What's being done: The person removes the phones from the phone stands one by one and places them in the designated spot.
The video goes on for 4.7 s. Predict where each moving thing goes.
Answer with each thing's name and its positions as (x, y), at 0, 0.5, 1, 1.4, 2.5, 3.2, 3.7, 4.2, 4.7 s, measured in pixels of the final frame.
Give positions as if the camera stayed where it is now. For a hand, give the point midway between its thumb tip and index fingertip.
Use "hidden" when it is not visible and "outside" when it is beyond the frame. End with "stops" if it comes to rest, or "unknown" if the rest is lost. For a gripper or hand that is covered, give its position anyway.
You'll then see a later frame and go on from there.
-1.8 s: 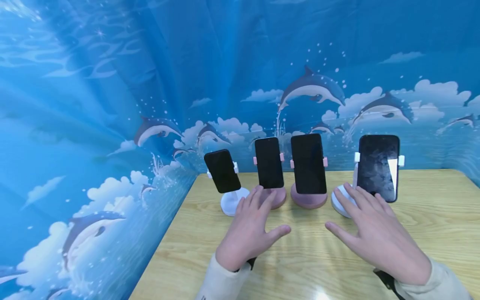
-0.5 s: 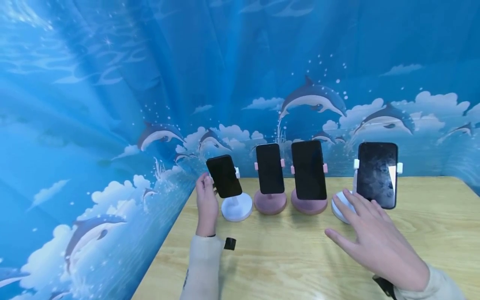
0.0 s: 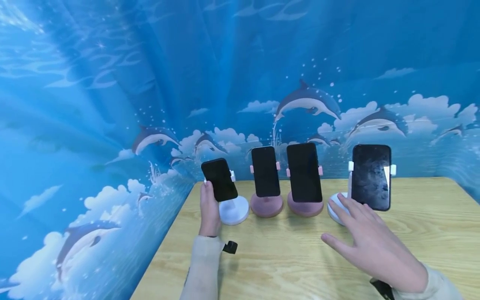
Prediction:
black phone in dark case: (220, 179) (216, 184) (213, 193) (264, 213) (319, 231) (313, 229) (312, 229) (314, 230) (315, 232)
white phone stand: (233, 206) (233, 209) (221, 226) (270, 256) (323, 266) (320, 264) (319, 264) (317, 263) (304, 263)
left hand: (209, 179) (204, 183) (202, 188) (248, 199) (303, 217) (299, 220) (297, 221) (296, 225) (299, 234)
right hand: (325, 217) (328, 218) (330, 218) (325, 223) (327, 229) (327, 236) (327, 237) (327, 234) (334, 231)

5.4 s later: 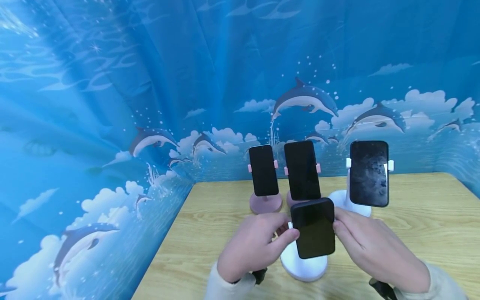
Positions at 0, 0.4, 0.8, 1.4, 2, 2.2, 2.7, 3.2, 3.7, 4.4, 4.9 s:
black phone in dark case: (313, 227) (316, 229) (317, 231) (316, 232) (317, 232) (316, 232) (316, 233) (312, 234) (308, 232) stops
right hand: (326, 219) (329, 221) (332, 223) (330, 223) (331, 224) (331, 224) (328, 205) (297, 209) (290, 218) stops

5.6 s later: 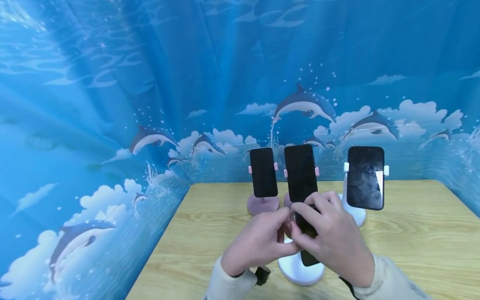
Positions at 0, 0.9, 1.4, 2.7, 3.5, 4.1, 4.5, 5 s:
black phone in dark case: (308, 231) (313, 232) (316, 234) (321, 249) (375, 271) (399, 280) (401, 279) (397, 276)
white phone stand: (297, 260) (298, 260) (299, 260) (301, 255) (302, 252) stops
right hand: (292, 218) (295, 219) (296, 219) (304, 228) (350, 245) (365, 244) (368, 243) (368, 245)

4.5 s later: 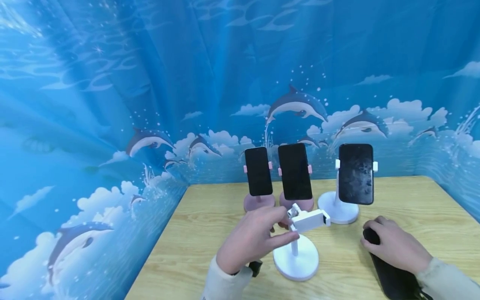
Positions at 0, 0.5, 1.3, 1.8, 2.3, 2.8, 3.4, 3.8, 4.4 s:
black phone in dark case: (391, 271) (388, 269) (379, 255) (382, 254) (390, 267) hidden hidden hidden hidden
white phone stand: (295, 246) (296, 245) (298, 244) (299, 243) (300, 242) (299, 241) (292, 221) (286, 211) (286, 212)
left hand: (295, 233) (295, 233) (295, 233) (296, 233) (296, 232) (296, 230) (286, 206) (278, 195) (279, 194)
right hand: (360, 237) (361, 240) (372, 253) (368, 249) (337, 215) (327, 207) (334, 205) (329, 207) (325, 210)

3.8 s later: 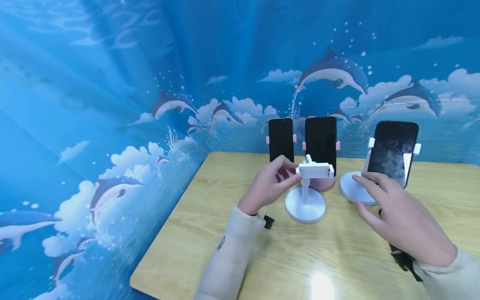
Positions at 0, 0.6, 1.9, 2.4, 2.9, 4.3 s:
white phone stand: (305, 191) (306, 191) (294, 198) (242, 179) (242, 167) (246, 160)
left hand: (299, 173) (300, 173) (280, 169) (227, 149) (222, 147) (283, 160)

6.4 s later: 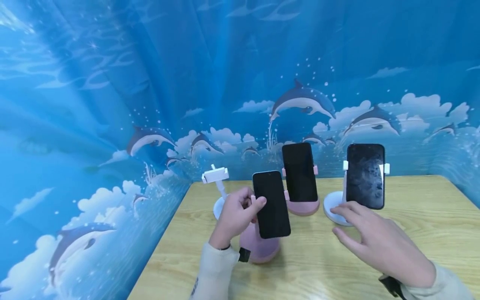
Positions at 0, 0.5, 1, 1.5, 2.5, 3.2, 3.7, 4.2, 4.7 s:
black phone with light blue rim: (271, 204) (304, 231) (308, 233) (309, 232) (312, 232) (317, 232) stops
pink phone stand: (259, 242) (284, 261) (293, 267) (293, 267) (290, 261) (293, 259) stops
left hand: (259, 205) (289, 226) (296, 228) (294, 216) (294, 226) (299, 229) stops
right hand: (330, 222) (328, 232) (334, 229) (334, 226) (327, 224) (331, 218) stops

